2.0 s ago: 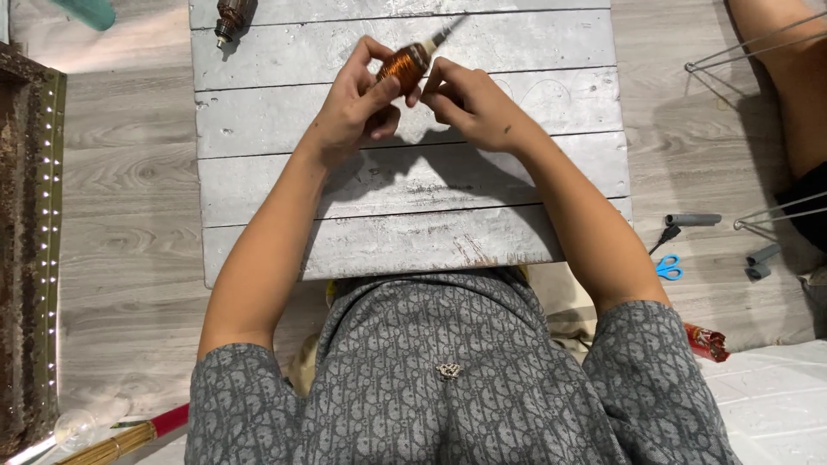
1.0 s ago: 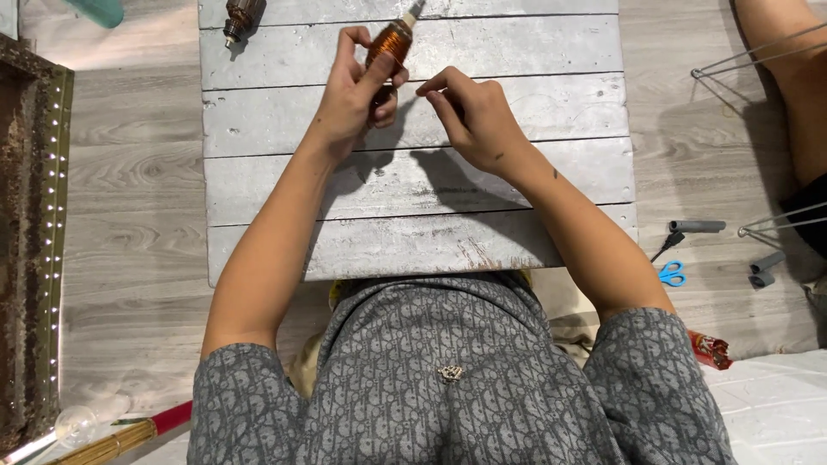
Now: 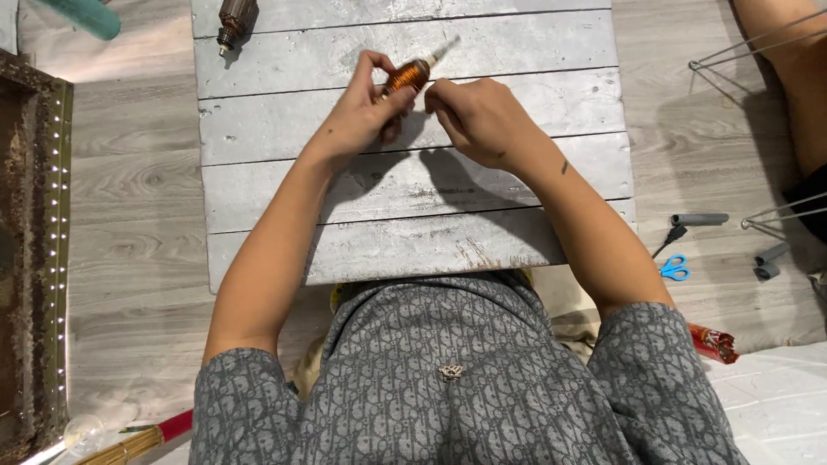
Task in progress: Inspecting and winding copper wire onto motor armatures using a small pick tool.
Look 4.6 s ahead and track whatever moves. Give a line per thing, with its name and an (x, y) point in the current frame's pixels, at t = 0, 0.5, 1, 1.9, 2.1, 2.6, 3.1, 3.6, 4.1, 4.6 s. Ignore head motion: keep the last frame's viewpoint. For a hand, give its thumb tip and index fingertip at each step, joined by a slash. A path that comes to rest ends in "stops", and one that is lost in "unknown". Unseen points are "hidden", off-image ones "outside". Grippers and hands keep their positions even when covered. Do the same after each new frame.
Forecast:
copper-wound motor armature: (407, 79) (422, 141) (409, 78) (399, 87) (395, 64) (423, 145) (396, 66) (414, 123) (384, 95) (389, 68)
left hand: (412, 93)/(392, 67) (417, 155)/(421, 128) (411, 90)/(395, 65) (402, 98)/(389, 77) (393, 72)/(379, 50) (422, 154)/(416, 132) (396, 78)/(379, 54) (420, 136)/(410, 112) (378, 96)/(387, 74) (395, 76)/(380, 53)
right hand: (437, 108)/(435, 107) (452, 117)/(442, 119) (435, 117)/(430, 116) (420, 107)/(416, 109) (418, 105)/(413, 115) (446, 98)/(436, 114) (420, 99)/(414, 114) (432, 103)/(428, 117) (430, 100)/(423, 108) (423, 105)/(414, 118)

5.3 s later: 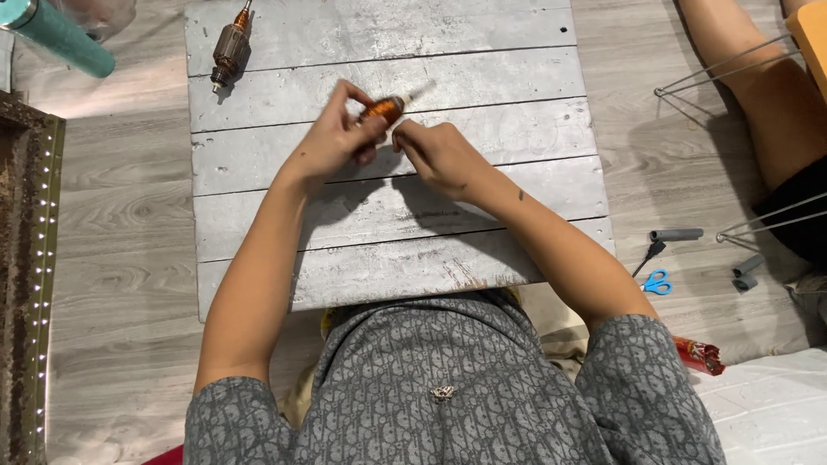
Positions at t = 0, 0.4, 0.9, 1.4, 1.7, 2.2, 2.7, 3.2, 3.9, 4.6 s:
copper-wound motor armature: (382, 112) (392, 180) (381, 145) (369, 103) (389, 187) (377, 137) (375, 101) (393, 138) (408, 150) (410, 165)
left hand: (386, 120)/(373, 102) (389, 185)/(389, 166) (374, 147)/(381, 127) (360, 110)/(359, 90) (385, 193)/(389, 175) (369, 152)/(377, 124) (379, 112)/(369, 88) (397, 142)/(395, 130) (413, 160)/(407, 141) (409, 178)/(409, 156)
right hand: (401, 145)/(399, 151) (415, 128)/(411, 141) (411, 140)/(403, 144) (405, 141)/(402, 156) (416, 134)/(414, 139) (419, 124)/(413, 133) (409, 133)/(406, 150) (406, 137)/(401, 147) (419, 127)/(419, 138) (423, 137)/(418, 138)

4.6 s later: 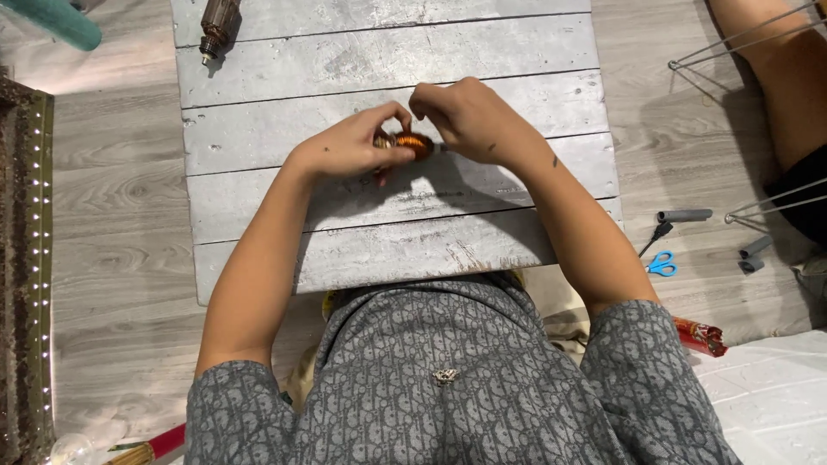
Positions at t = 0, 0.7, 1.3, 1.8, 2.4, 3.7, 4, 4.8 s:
copper-wound motor armature: (412, 145) (390, 79) (386, 86) (386, 82) (387, 78) (368, 83) (358, 77) (389, 90)
left hand: (411, 158)/(411, 134) (385, 89)/(396, 79) (364, 85)/(401, 76) (373, 79)/(399, 49) (365, 68)/(397, 63) (352, 66)/(390, 78) (336, 59)/(377, 69) (392, 80)/(408, 95)
right hand: (426, 114)/(421, 115) (415, 97)/(409, 111) (417, 95)/(406, 95) (409, 91)/(396, 92) (411, 85)/(394, 97) (430, 87)/(423, 95) (431, 74)/(419, 56) (406, 97)/(414, 90)

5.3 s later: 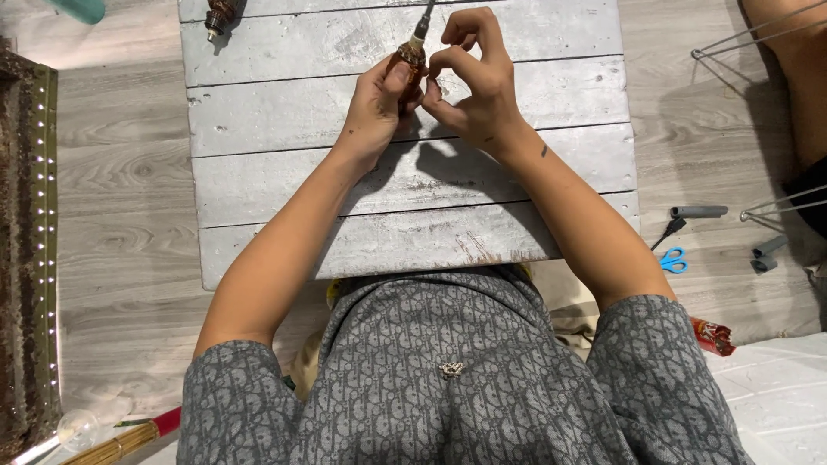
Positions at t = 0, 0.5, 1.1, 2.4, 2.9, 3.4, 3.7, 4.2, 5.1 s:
copper-wound motor armature: (406, 75) (388, 63) (375, 58) (417, 91) (417, 101) (422, 90) (452, 65) (447, 84) (444, 85)
left hand: (405, 62)/(425, 80) (381, 50)/(410, 65) (365, 45)/(396, 57) (411, 80)/(440, 92) (405, 85)/(439, 107) (393, 64)/(463, 87) (384, 49)/(419, 68) (406, 75)/(409, 65) (405, 92)/(407, 83)
right hand: (428, 83)/(435, 74) (439, 85)/(446, 72) (442, 80)/(444, 70) (409, 104)/(387, 64) (427, 108)/(393, 78) (430, 95)/(401, 61) (449, 76)/(437, 46) (444, 96)/(431, 64) (436, 109)/(427, 69)

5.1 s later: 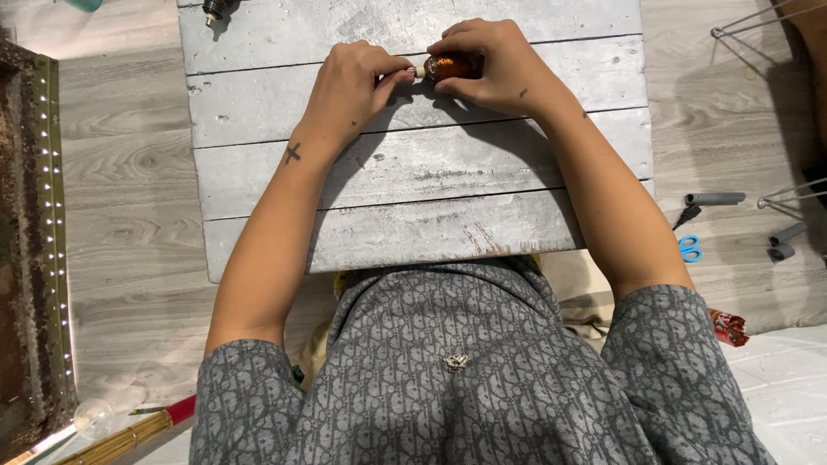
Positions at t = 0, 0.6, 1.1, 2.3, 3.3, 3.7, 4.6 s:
dark steel-core motor armature: (221, 3) (221, 3) (221, 3) (221, 3) (221, 3) outside outside
left hand: (408, 76)/(410, 66) (409, 80)/(413, 68) (416, 80)/(422, 67) (426, 65)/(429, 45) (339, 0)/outside outside (353, 17)/outside
right hand: (441, 94)/(431, 51) (443, 84)/(437, 55) (439, 88)/(436, 59) (436, 75)/(434, 51) (435, 86)/(446, 67) (439, 86)/(447, 77) (439, 100)/(439, 58)

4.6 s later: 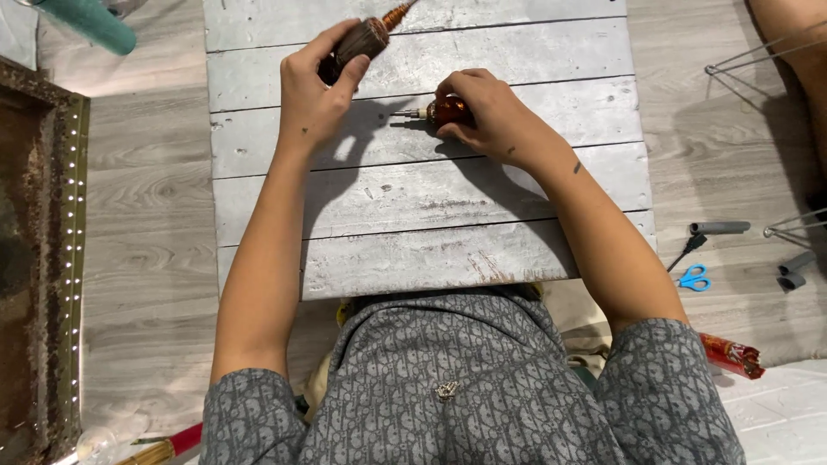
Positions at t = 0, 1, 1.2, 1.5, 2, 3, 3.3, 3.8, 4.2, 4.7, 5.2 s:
dark steel-core motor armature: (359, 45) (388, 97) (388, 101) (389, 105) (396, 105) (410, 93) (406, 94) (431, 147) (437, 164) (443, 182) (441, 177)
left hand: (364, 63)/(357, 23) (389, 75)/(404, 104) (388, 79)/(403, 109) (401, 91)/(410, 104) (409, 122)/(414, 93) (418, 117)/(423, 72) (417, 119)/(425, 69) (447, 172)/(466, 127) (460, 182)/(459, 182) (449, 169)/(471, 170) (444, 140)/(469, 163)
right hand: (442, 134)/(442, 97) (435, 102)/(451, 93) (440, 101)/(447, 93) (437, 107)/(432, 72) (443, 112)/(440, 91) (447, 90)/(444, 75) (443, 99)/(448, 78) (461, 136)/(464, 122) (466, 159)/(461, 142) (466, 168)/(459, 152) (463, 155)/(458, 141)

